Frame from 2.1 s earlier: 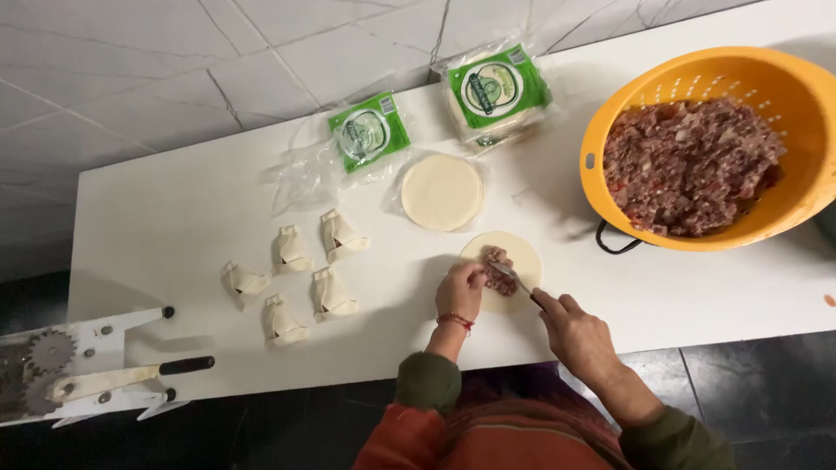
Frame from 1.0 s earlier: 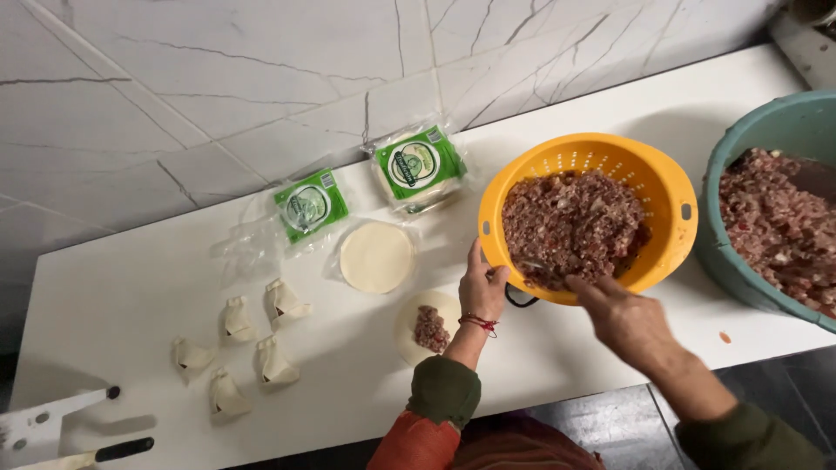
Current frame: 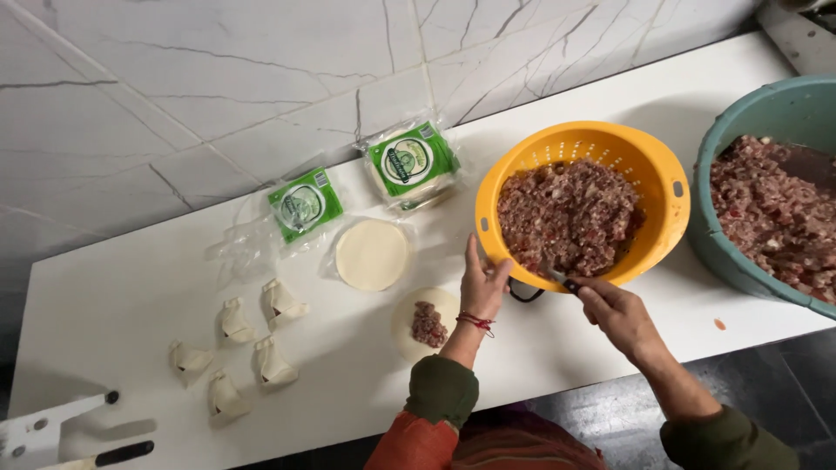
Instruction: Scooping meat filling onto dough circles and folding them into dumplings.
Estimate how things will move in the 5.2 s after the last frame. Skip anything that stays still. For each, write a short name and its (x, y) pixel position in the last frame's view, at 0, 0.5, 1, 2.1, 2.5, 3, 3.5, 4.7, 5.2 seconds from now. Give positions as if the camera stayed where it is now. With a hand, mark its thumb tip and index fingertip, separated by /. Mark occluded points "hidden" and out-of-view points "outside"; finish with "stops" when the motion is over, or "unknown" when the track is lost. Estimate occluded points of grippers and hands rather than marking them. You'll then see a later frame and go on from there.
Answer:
metal spoon with black handle: (562, 278) (488, 307) (414, 334) (455, 311) (527, 283) (509, 288) stops
left hand: (511, 262)/(468, 235) (386, 297)/(381, 290) (408, 323)/(403, 316) (397, 325)/(390, 310) (424, 351)/(391, 314) (390, 329)/(379, 319) (388, 317)/(381, 312) (414, 324)/(415, 320) (404, 297)/(413, 293)
right hand: (584, 292)/(574, 285) (527, 324)/(523, 310) (452, 373)/(446, 347) (498, 340)/(491, 319) (566, 310)/(565, 279) (444, 326)/(452, 307) (440, 325)/(455, 311) (407, 305)/(429, 296) (416, 303)/(414, 297)

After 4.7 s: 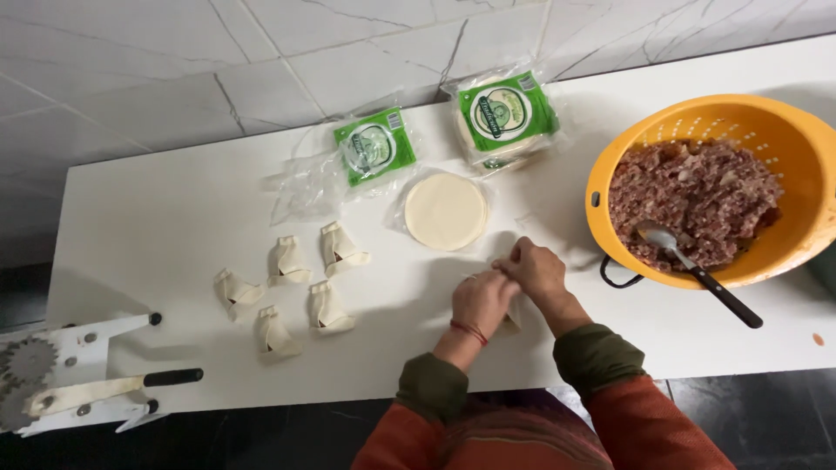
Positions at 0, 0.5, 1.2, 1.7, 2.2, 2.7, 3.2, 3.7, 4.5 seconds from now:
dough circle for meat dumpling: (507, 292) (496, 295) (502, 291) (503, 286) (502, 286) (505, 289) (498, 275) (426, 264) hidden
left hand: (505, 285)/(504, 281) (490, 255)/(501, 252) (488, 313)/(481, 276) (483, 306)/(490, 294) (488, 296)/(477, 285) (484, 308)/(475, 286) (505, 268)/(492, 262) (411, 256)/(415, 250) (232, 198)/(227, 198)
right hand: (495, 264)/(517, 257) (509, 264)/(507, 257) (497, 339)/(502, 326) (503, 322)/(514, 306) (516, 310)/(533, 305) (526, 321)/(535, 309) (518, 295)/(514, 287) (535, 269)/(534, 266) (490, 258)/(494, 251)

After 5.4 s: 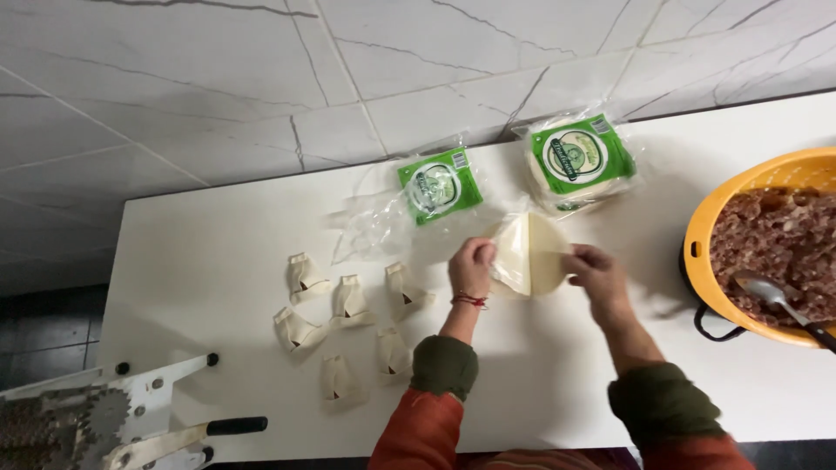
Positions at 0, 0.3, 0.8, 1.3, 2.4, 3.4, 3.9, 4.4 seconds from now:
metal spoon with black handle: (801, 319) (801, 319) (801, 319) (801, 319) outside (804, 274) (776, 305) (790, 296)
dough circle for meat dumpling: (543, 255) (634, 290) (617, 336) stops
clear plastic separator sheet: (511, 255) (512, 265) (524, 259) (381, 204) (387, 233) stops
left hand: (490, 247)/(493, 245) (473, 250)/(474, 249) (506, 261)/(514, 262) (374, 187)/(376, 185) (741, 282)/(714, 247) (744, 281)/(713, 246) (769, 288)/(696, 243) (731, 264)/(683, 244)
right hand: (566, 257)/(564, 251) (668, 284)/(658, 257) (610, 342)/(602, 330) (833, 355)/outside outside outside outside/(832, 313) outside/(827, 302)

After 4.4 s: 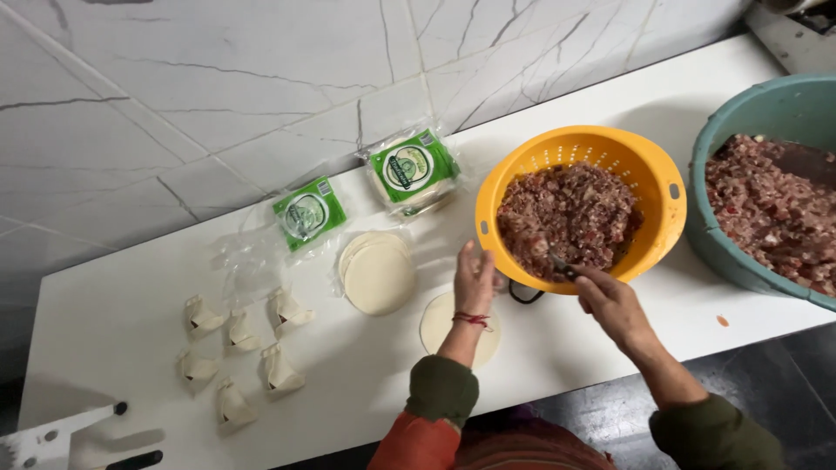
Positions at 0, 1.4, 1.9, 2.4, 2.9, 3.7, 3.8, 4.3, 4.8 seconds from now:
metal spoon with black handle: (568, 269) (470, 359) (467, 360) (587, 274) (574, 275) (563, 279) (568, 274) (522, 319) (472, 357)
left hand: (492, 252)/(470, 242) (433, 327)/(429, 322) (432, 336)/(431, 332) (448, 328)/(435, 321) (527, 275)/(474, 246) (526, 262)/(487, 248) (523, 257)/(492, 248) (417, 324)/(409, 319) (435, 346)/(432, 333)
right hand: (581, 280)/(570, 269) (483, 392)/(480, 365) (481, 385)/(475, 358) (593, 299)/(596, 276) (592, 303)/(585, 280) (587, 294)/(582, 285) (591, 287)/(580, 288) (548, 337)/(536, 331) (488, 382)/(482, 358)

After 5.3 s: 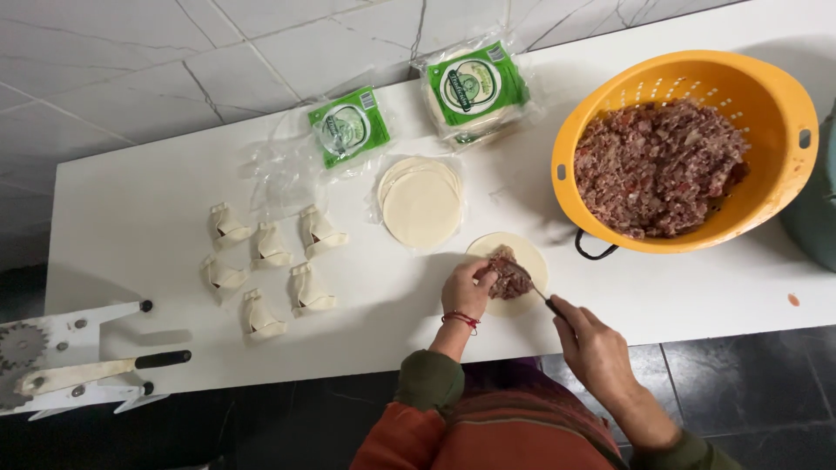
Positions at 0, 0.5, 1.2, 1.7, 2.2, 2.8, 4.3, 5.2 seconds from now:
metal spoon with black handle: (538, 292) (537, 277) (660, 232) (646, 236) (663, 228) (532, 280) (644, 228) (644, 228)
left hand: (491, 271)/(486, 264) (485, 276)/(483, 260) (497, 274)/(489, 260) (596, 224)/(562, 189) (566, 220)/(531, 192) (487, 284)/(481, 269) (459, 270)/(449, 261) (469, 272)/(466, 261)
right hand: (557, 321)/(554, 299) (555, 304)/(548, 282) (683, 257)/(686, 238) (683, 262)/(681, 242) (709, 247)/(689, 248) (552, 315)/(546, 292) (529, 267)/(542, 255) (513, 268)/(519, 263)

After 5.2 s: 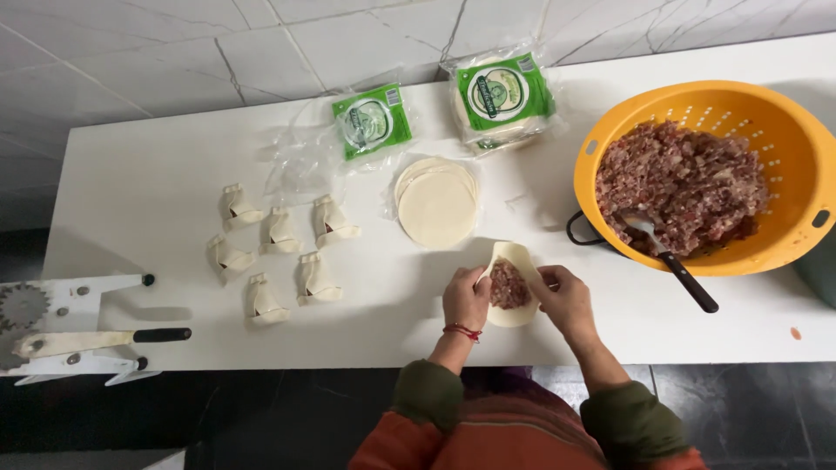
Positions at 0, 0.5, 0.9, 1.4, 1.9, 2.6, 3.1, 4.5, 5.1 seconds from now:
dough circle for meat dumpling: (509, 283) (497, 280) (508, 283) (498, 290) (497, 291) (503, 282) (503, 275) (496, 265) (297, 311)
left hand: (486, 279)/(484, 267) (493, 275)/(483, 275) (500, 281)/(505, 272) (492, 243)/(499, 238) (481, 261)/(494, 261) (482, 310)/(483, 284) (487, 297)/(489, 291) (500, 277)/(488, 272) (294, 306)/(293, 301)
right hand: (531, 279)/(536, 274) (506, 284)/(509, 272) (500, 242)/(517, 253) (509, 252)/(508, 241) (523, 267)/(513, 253) (491, 314)/(493, 306) (525, 302)/(527, 293) (516, 268)/(513, 261) (477, 240)/(478, 242)

